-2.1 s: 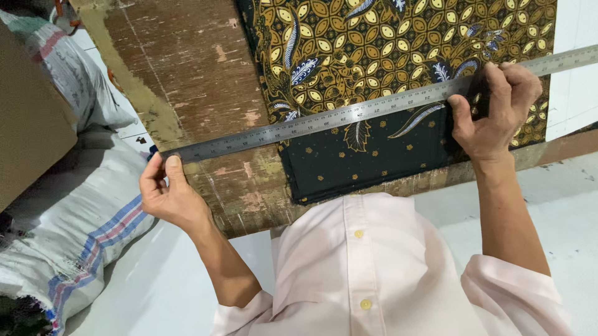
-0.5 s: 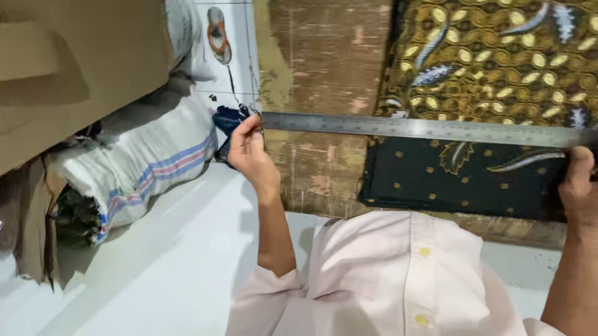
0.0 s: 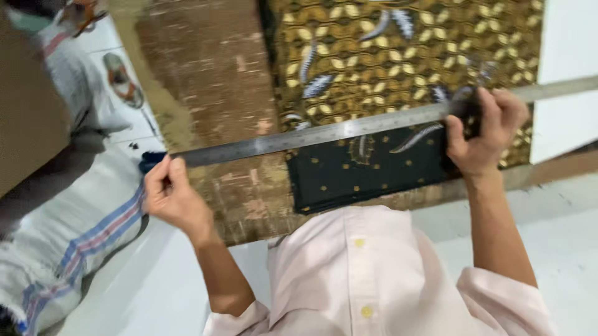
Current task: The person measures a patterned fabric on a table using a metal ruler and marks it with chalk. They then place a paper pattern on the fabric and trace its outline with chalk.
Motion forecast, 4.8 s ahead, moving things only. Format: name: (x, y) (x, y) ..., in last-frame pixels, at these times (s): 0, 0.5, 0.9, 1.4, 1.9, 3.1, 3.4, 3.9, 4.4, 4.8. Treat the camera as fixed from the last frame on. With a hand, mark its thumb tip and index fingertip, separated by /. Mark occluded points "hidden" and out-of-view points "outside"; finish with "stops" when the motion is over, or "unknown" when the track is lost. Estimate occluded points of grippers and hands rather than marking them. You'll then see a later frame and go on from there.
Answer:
long metal ruler: (402, 119) (399, 115) (400, 117) (396, 117) (400, 117) (370, 130) (388, 126) (414, 62) outside outside
small round white chalk: hidden hidden hidden (314, 122) (320, 123) (397, 123) hidden hidden hidden hidden
left hand: (178, 160)/(172, 156) (177, 157)/(173, 155) (177, 157)/(173, 154) (177, 157)/(173, 153) (177, 157)/(174, 154) (184, 172)/(178, 171) (167, 187)/(159, 188) (104, 97)/(98, 95) outside outside
right hand: (452, 119)/(483, 95) (482, 104)/(483, 91) (340, 122)/(334, 116) (317, 118)/(318, 113) (323, 119)/(324, 118) (380, 109)/(371, 105) (404, 136)/(421, 108) (445, 70)/(470, 40) outside outside

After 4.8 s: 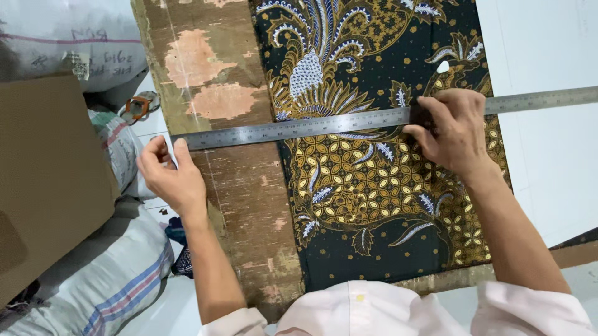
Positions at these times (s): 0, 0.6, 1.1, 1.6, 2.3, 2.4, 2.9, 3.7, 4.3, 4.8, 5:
small round white chalk: hidden hidden hidden hidden hidden hidden (312, 122) (394, 89) stops
triangular white chalk: (443, 67) (443, 67) (443, 67) (443, 67) (443, 67) (443, 67) (443, 67) (367, 96) (311, 117) (304, 120) (304, 120)
left hand: (178, 143)/(165, 142) (180, 152)/(172, 149) stops
right hand: (408, 127)/(424, 103) (428, 117)/(450, 98) (429, 121)/(449, 102) (430, 120)/(449, 99) (432, 119)/(451, 99) (435, 115)/(451, 97) (318, 119)/(315, 113) (441, 61)/(444, 60) (311, 114)/(311, 110) (305, 115)/(304, 111) (306, 115)/(304, 114)

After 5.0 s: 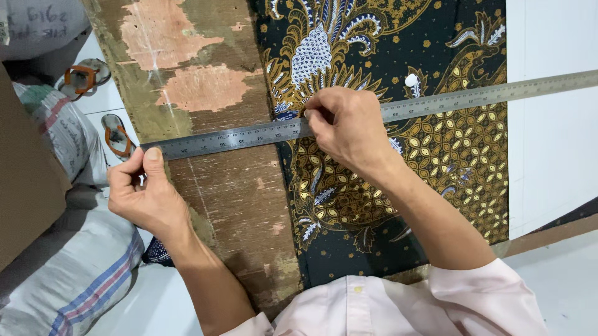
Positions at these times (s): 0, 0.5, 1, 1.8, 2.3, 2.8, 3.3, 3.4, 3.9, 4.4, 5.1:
long metal ruler: (391, 110) (383, 113) (396, 109) (416, 42) outside outside outside outside outside outside outside
left hand: (151, 149)/(144, 153) (152, 148)/(144, 153) (152, 148)/(142, 151) (41, 32)/(31, 24) outside outside outside outside outside outside outside
right hand: (311, 110)/(309, 109) (369, 112)/(365, 106) (370, 128)/(362, 115) (433, 61)/(461, 27) outside outside outside outside outside outside outside

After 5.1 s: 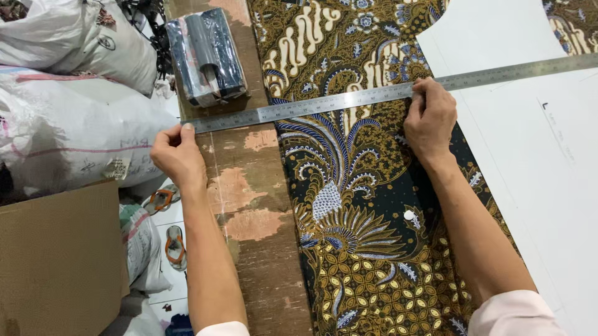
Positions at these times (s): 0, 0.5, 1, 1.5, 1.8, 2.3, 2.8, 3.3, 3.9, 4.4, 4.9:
long metal ruler: (385, 93) (384, 94) (382, 94) (378, 96) (377, 94) (418, 111) outside (390, 284) (330, 263) (309, 210) (323, 276)
left hand: (187, 126)/(182, 129) (187, 125)/(183, 128) (188, 125)/(183, 128) (188, 125)/(183, 129) (189, 125)/(184, 129) (170, 168)/(162, 169) outside outside outside outside outside
right hand: (418, 91)/(416, 88) (310, 91)/(308, 86) (304, 85)/(300, 88) (307, 83)/(298, 87) (307, 79)/(301, 86) (416, 204)/(400, 202) outside outside outside outside outside

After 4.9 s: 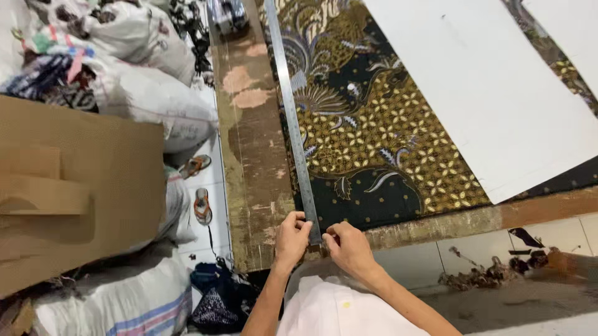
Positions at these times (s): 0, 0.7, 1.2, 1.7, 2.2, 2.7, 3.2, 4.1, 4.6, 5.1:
long metal ruler: (289, 98) (294, 132) (295, 130) (289, 103) (291, 103) (288, 97) (288, 96) (290, 112) (292, 123) (295, 133)
left hand: (308, 223)/(305, 218) (307, 220)/(299, 211) (307, 215)/(298, 212) (291, 121)/(284, 99) (295, 119)/(288, 96) (295, 119)/(287, 96) (295, 118)/(288, 96) (280, 154)/(281, 140) (293, 160)/(292, 140) (292, 160)/(292, 140)
right hand: (326, 237)/(330, 235) (317, 240)/(322, 240) (318, 237)/(324, 238) (308, 235)/(319, 223) (308, 230)/(320, 217) (310, 234)/(321, 222) (310, 234)/(320, 223) (319, 229)/(319, 217) (311, 231)/(317, 216) (309, 235)/(317, 216)

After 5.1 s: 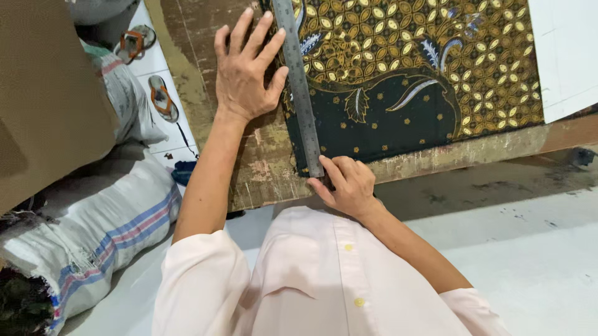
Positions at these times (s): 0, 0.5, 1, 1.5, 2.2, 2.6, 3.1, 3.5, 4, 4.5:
long metal ruler: (285, 19) (286, 20) (286, 20) (286, 19) outside outside outside outside outside outside
left hand: (282, 68)/(280, 34) (282, 72)/(279, 32) (285, 72)/(280, 30) (291, 72)/(281, 30) outside outside outside outside outside outside
right hand: (311, 179)/(322, 157) (309, 180)/(321, 157) (309, 178)/(322, 157) (311, 177)/(322, 155) (311, 177)/(321, 153) (310, 176)/(320, 151) (311, 176)/(322, 151) (311, 177)/(323, 154) (325, 170)/(328, 148) outside

